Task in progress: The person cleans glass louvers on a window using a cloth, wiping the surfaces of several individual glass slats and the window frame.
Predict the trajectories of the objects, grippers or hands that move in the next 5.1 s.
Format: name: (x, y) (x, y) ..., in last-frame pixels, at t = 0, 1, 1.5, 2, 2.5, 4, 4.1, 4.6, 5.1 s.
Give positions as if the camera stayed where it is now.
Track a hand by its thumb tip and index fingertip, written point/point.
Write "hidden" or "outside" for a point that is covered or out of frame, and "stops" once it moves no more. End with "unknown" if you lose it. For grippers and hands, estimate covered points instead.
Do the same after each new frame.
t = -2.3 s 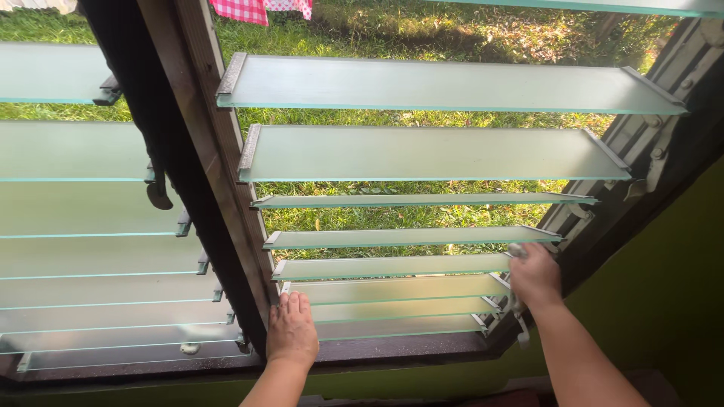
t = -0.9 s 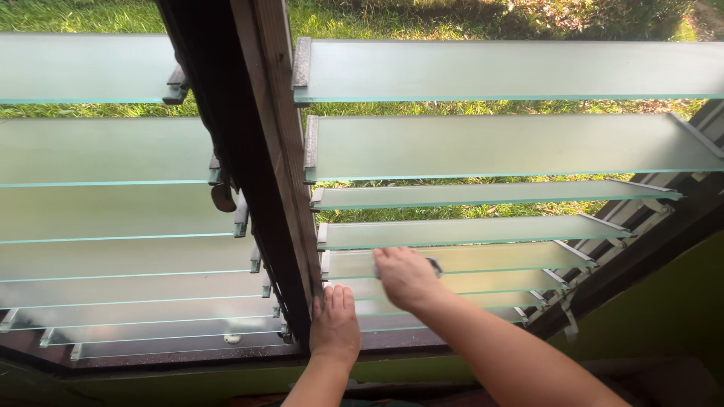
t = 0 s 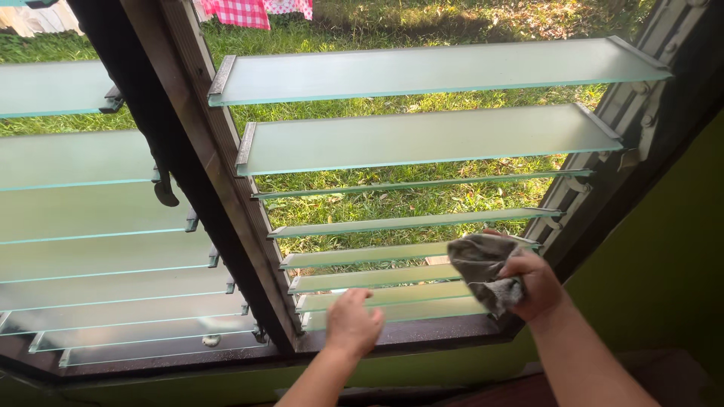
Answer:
gray cleaning cloth: (486, 269) (487, 302) (514, 311) (535, 229) (497, 216) (516, 221) (533, 219) (586, 204) (503, 220)
frosted glass slat: (402, 253) (402, 253) (416, 252) (408, 248) (407, 247) (411, 246) stops
left hand: (376, 308)/(370, 293) (368, 268)/(358, 238) (343, 256)/(349, 246) (348, 257)/(350, 256) (350, 273)/(351, 257) (347, 283)/(348, 254) stops
right hand: (500, 269)/(476, 232) (527, 289)/(478, 282) (561, 298)/(509, 284) (581, 206)/(538, 202) (522, 191)/(509, 193) (522, 199)/(516, 200) (544, 196)/(536, 196) (563, 213)/(571, 220) (457, 199)/(477, 206)

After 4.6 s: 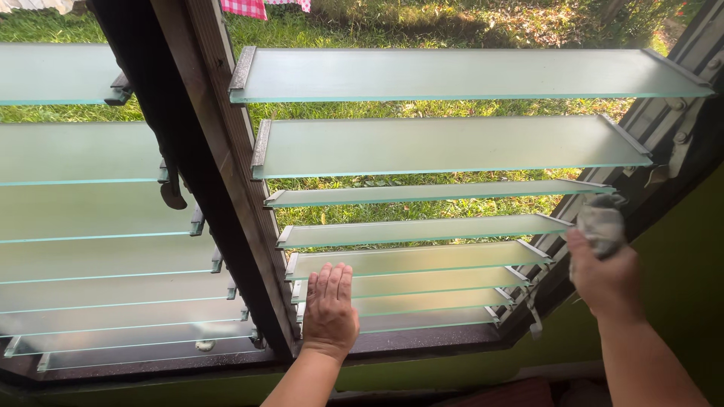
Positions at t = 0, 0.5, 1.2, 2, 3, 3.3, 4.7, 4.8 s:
gray cleaning cloth: (600, 226) (508, 237) (296, 235) (523, 231) (566, 211) (470, 211) (532, 209) (548, 208)
left hand: (347, 304)/(346, 266) (348, 302)/(347, 266) (336, 271)/(325, 251) (340, 284)/(334, 267) (323, 280)/(319, 243) (319, 284)/(312, 246) stops
right hand: (575, 235)/(582, 241) (461, 213)/(481, 221) (299, 266)/(303, 252) (525, 243)/(525, 239) (592, 181)/(587, 185) (492, 181)/(487, 190) (550, 181)/(545, 178) (565, 182)/(556, 177)

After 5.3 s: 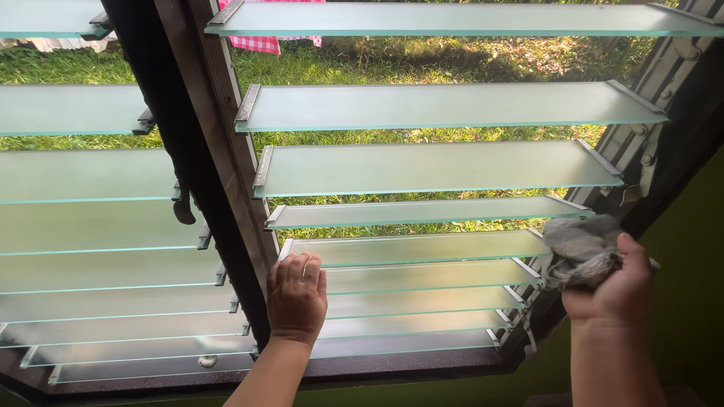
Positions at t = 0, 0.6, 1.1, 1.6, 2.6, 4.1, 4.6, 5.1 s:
gray cleaning cloth: (581, 251) (540, 222) (400, 220) (349, 227) (535, 215) (583, 157) (516, 156) (317, 169)
frosted glass slat: (419, 248) (424, 211) (429, 212) (428, 214) (429, 215) hidden hidden hidden
frosted glass slat: (432, 168) (432, 168) (432, 168) (432, 168) (432, 168) (440, 152) stops
left hand: (323, 269)/(317, 257) (318, 281)/(317, 260) (313, 284)/(315, 260) (309, 282)/(312, 270) (305, 275)/(312, 269) (271, 165)/(275, 162) (262, 173)/(270, 146) (260, 177)/(265, 134)
right hand: (625, 232)/(605, 217) (511, 200)/(528, 202) (310, 208)/(348, 212) (314, 254)/(292, 200) (553, 223)/(537, 188) (625, 127)/(601, 124) (551, 123)/(542, 145) (333, 131)/(300, 139)

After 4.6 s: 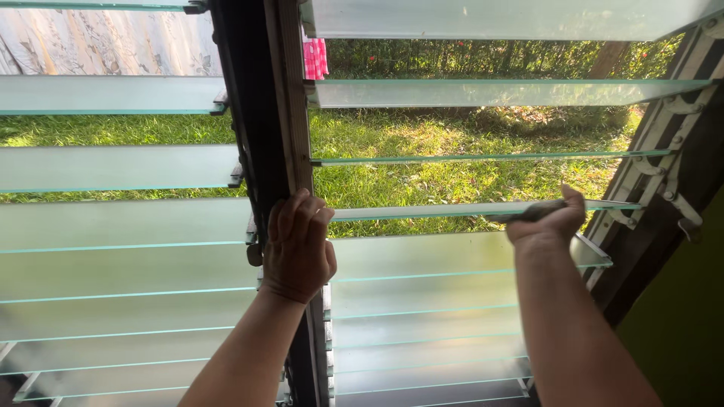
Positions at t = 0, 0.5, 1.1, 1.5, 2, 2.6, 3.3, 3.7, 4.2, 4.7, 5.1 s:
gray cleaning cloth: (534, 211) (357, 223) (439, 216) (555, 216) (648, 234) (578, 224) (354, 229) (395, 208) (599, 211) (643, 219) (510, 318)
frosted glass slat: (469, 210) (469, 210) (471, 210) (473, 212) (472, 210) (473, 213) (476, 210) (480, 206) (479, 214) (485, 217) (485, 217)
left hand: (318, 231)/(329, 209) (316, 234)/(325, 197) (310, 230)/(318, 201) (313, 230)/(319, 205) (329, 229)/(323, 219) (335, 231)/(327, 217) (332, 229)/(317, 217) (330, 225)/(314, 222) (324, 229)/(308, 229) (328, 239)/(317, 224) (482, 296)/(493, 288)
right hand: (566, 184)/(558, 202) (375, 191)/(339, 195) (461, 178)/(454, 187) (578, 180)/(567, 183) (694, 206)/(667, 197) (503, 186)/(521, 208) (310, 221)/(307, 227) (385, 233)/(357, 209) (565, 217)/(544, 202) (633, 217)/(626, 189) (553, 315)/(501, 267)

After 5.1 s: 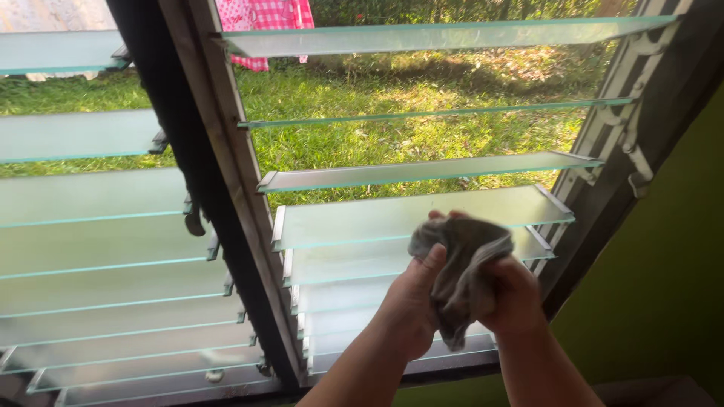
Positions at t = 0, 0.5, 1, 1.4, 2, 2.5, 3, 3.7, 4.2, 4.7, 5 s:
gray cleaning cloth: (462, 271) (412, 278) (419, 270) (465, 241) (468, 229) (475, 248) (552, 185) (531, 124) (289, 150) (379, 140) (523, 126)
left hand: (434, 251)/(451, 245) (393, 248)/(404, 259) (378, 214)/(408, 231) (477, 257)/(467, 260) (483, 224)/(433, 200) (488, 214)/(471, 193) (411, 172)/(381, 132) (255, 157)/(260, 122) (249, 151)/(251, 118) (243, 150)/(257, 120) (244, 149)/(255, 126)
right hand: (499, 264)/(453, 221) (486, 268)/(433, 260) (473, 277)/(452, 265) (518, 266)/(453, 253) (517, 213)/(460, 212) (524, 238)/(459, 222) (602, 172)/(565, 150) (604, 78)/(562, 81) (317, 99)/(273, 124) (401, 99)/(382, 123) (546, 91)/(523, 102)

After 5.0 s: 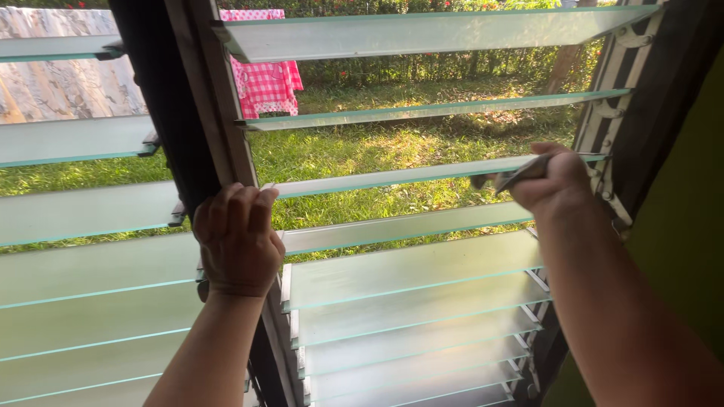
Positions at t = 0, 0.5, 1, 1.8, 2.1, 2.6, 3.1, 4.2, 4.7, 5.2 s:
gray cleaning cloth: (516, 174) (660, 148) (557, 144) (279, 189) (283, 201) (437, 187) (597, 164) (424, 127) (276, 139) (493, 120)
frosted glass slat: (430, 174) (432, 174) (433, 178) (429, 173) (430, 178) (428, 184) (423, 180) (413, 180) (424, 175) (421, 175)
left hand: (262, 211)/(273, 189) (270, 211)/(277, 203) (282, 196)/(284, 201) (275, 204)/(253, 204) (266, 211)/(246, 206) (265, 210)/(252, 214) (262, 208)/(250, 213) (267, 206)/(257, 208) stops
right hand: (534, 143)/(514, 153) (693, 129)/(680, 121) (531, 152)/(552, 156) (274, 229)/(279, 203) (263, 226)/(267, 206) (426, 206)/(405, 185) (580, 168)/(578, 145) (477, 70)/(454, 103) (294, 81)/(272, 112) (526, 70)/(499, 103)

